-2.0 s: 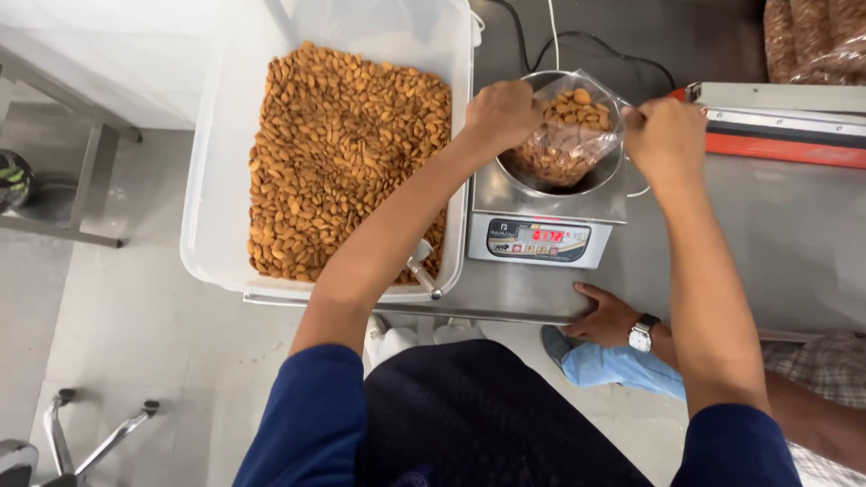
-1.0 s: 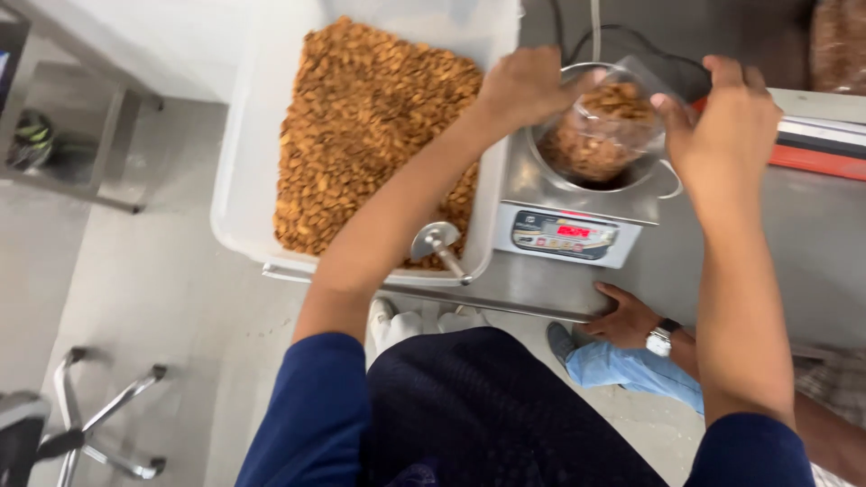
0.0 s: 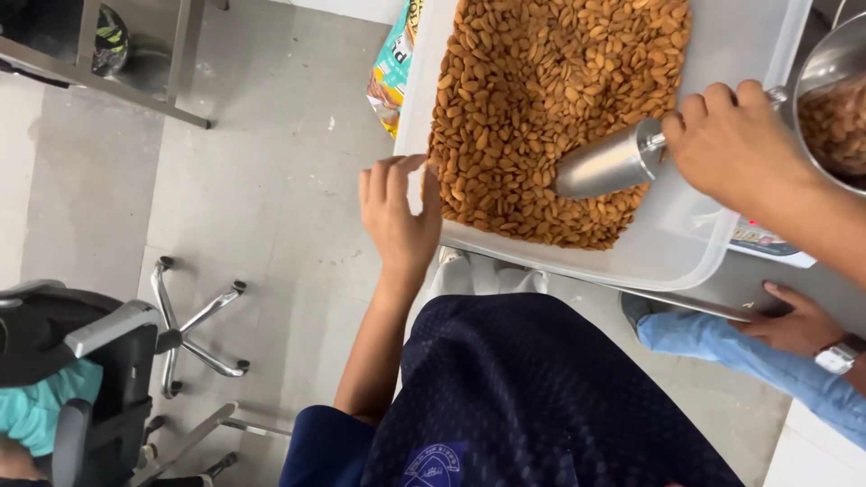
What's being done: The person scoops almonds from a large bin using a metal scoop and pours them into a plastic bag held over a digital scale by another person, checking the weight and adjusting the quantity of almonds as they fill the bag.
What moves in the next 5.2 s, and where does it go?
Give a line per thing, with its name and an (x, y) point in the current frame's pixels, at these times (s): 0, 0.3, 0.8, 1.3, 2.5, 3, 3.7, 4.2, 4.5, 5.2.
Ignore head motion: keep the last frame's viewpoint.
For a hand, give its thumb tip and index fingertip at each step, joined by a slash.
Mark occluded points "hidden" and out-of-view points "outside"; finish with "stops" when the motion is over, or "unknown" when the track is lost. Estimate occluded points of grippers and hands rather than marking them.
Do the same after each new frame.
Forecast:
metal scoop: (612, 161) (633, 177) (585, 185) (543, 162) (627, 108) (711, 123) (695, 166) (698, 166) (688, 160) (657, 185)
left hand: (428, 167)/(419, 158) (469, 181)/(454, 168) (468, 176)/(457, 170) (466, 176)/(454, 172) (460, 177)/(450, 205) (457, 179)/(454, 203) (483, 197)/(469, 197) (374, 337)/(397, 162) (307, 254)/(369, 107) (411, 88)/outside
right hand: (701, 145)/(696, 128) (668, 200)/(712, 178) (605, 188)/(645, 221) (568, 175)/(605, 196) (683, 169)/(690, 203) (789, 203)/(778, 241) (758, 235)/(751, 267) (744, 231)/(735, 257) (738, 227)/(730, 254) (717, 245)/(705, 266)

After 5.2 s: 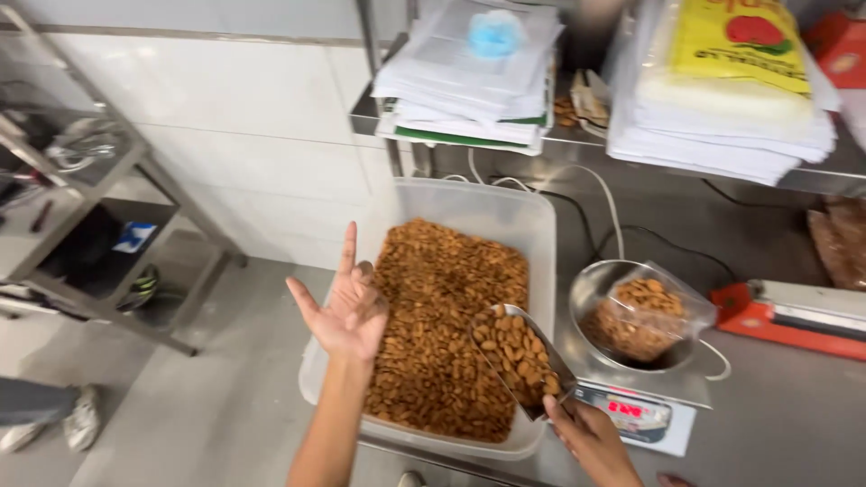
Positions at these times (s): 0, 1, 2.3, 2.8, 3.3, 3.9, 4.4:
metal scoop: (522, 358) (736, 342) (746, 339) (788, 352) (795, 348) (821, 350) (821, 335)
left hand: (285, 276)/(354, 225) (424, 303)/(417, 296) stops
right hand: (553, 402)/(556, 425) (774, 388)/(756, 428) (665, 458)/(625, 486) (666, 457)/(626, 485) (675, 470)/outside (670, 473)/(635, 480) (669, 459)/(627, 482)

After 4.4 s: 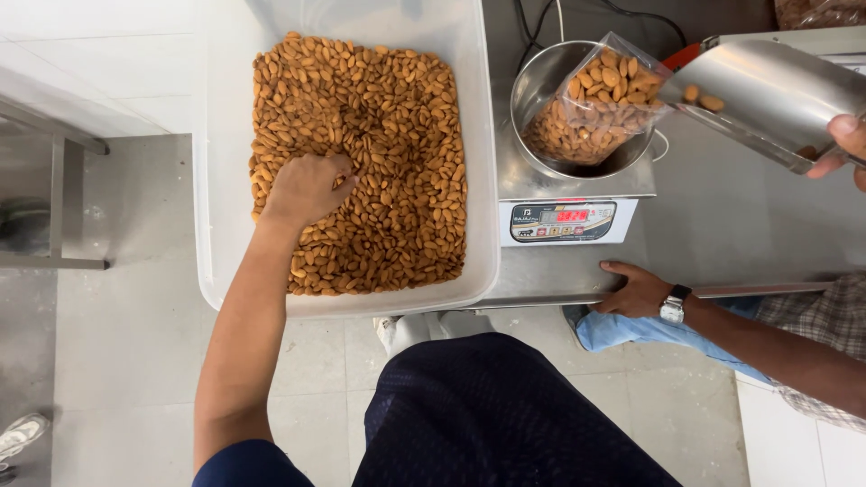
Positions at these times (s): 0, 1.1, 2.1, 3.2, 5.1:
clear plastic bag of almonds: (597, 106) (597, 106) (607, 120) (598, 112) (628, 130)
metal scoop: (769, 101) (441, 267) (441, 267) (441, 267) (450, 247)
left hand: (354, 181)/(343, 176) (467, 120)/(468, 127) (601, 82)/(590, 84) (570, 48)/(569, 42) outside
right hand: (625, 261)/(590, 291) (518, 239)/(522, 228) (689, 91)/(694, 93) (707, 84)/(708, 75) (475, 258)/(470, 249)

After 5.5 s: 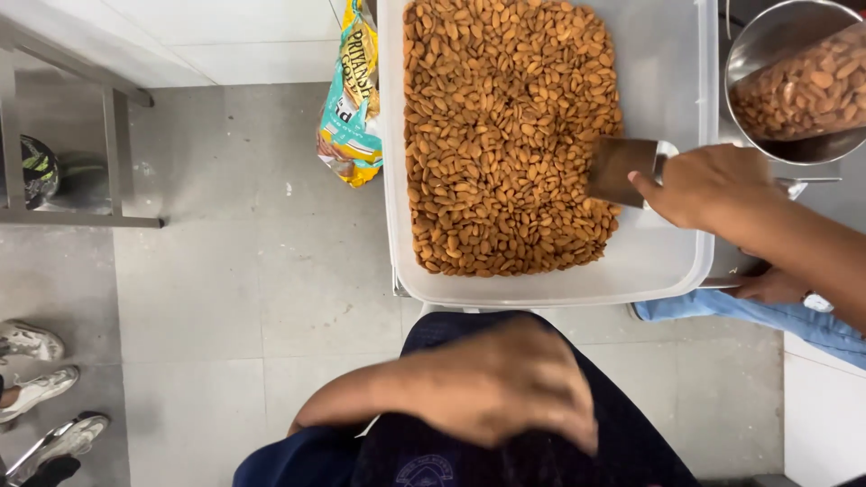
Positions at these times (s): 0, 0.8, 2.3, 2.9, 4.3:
metal scoop: (631, 172) (535, 136) outside outside outside
left hand: (549, 428)/(564, 424) (478, 239)/(467, 226) (471, 234)/(458, 232) (469, 229)/(457, 231) (465, 226)/(454, 228)
right hand: (636, 182)/(696, 216) (543, 152)/(555, 181) (819, 292)/(804, 279) (794, 272)/(770, 279) (795, 272)/(783, 280)

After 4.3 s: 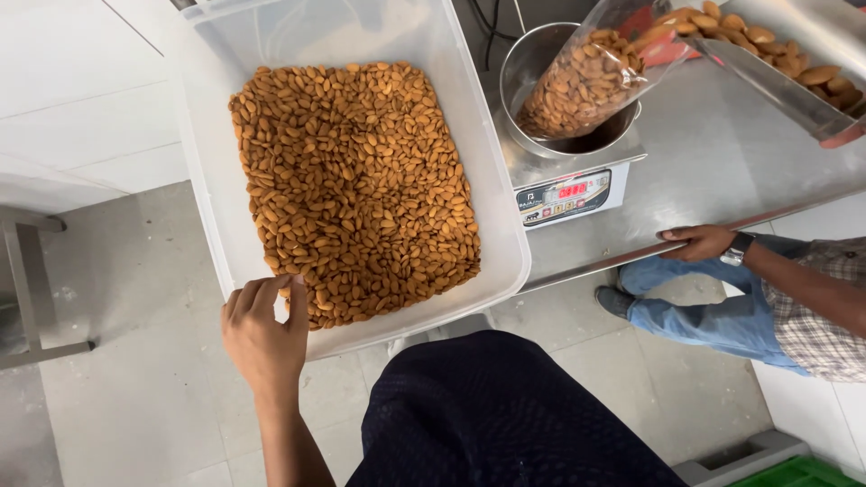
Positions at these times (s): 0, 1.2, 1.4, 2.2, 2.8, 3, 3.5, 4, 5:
metal scoop: (785, 61) (807, 81) (814, 80) (809, 81) (800, 84) (835, 92) (465, 211) (374, 205) (412, 133)
right hand: (665, 233)/(659, 242) (670, 231)/(662, 241) (672, 232)/(662, 243) (672, 232)/(662, 243) (673, 231)/(659, 242) (674, 229)/(660, 239) (475, 246)/(524, 244) (370, 226)/(414, 236) (461, 173)/(488, 199)

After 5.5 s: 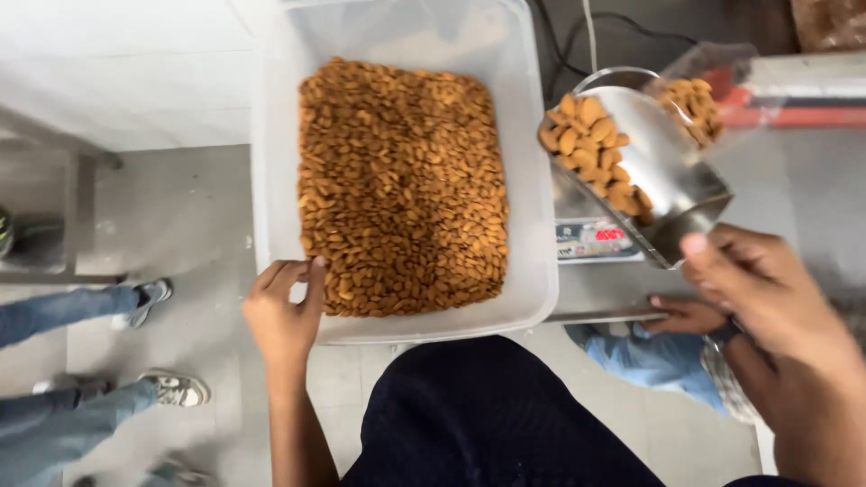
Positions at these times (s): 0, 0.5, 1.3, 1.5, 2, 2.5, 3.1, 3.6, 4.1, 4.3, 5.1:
metal scoop: (633, 169) (844, 170) outside outside outside outside outside (846, 139) (572, 220) (448, 241) (383, 156)
right hand: (698, 250)/(700, 283) (658, 296)/(645, 311) (661, 291)/(645, 307) (661, 293)/(647, 308) (660, 294)/(648, 310) (659, 295)/(648, 314) (658, 296)/(648, 310) (659, 293)/(646, 307) (583, 279)/(608, 281) (465, 263)/(522, 271) (396, 181)/(422, 206)

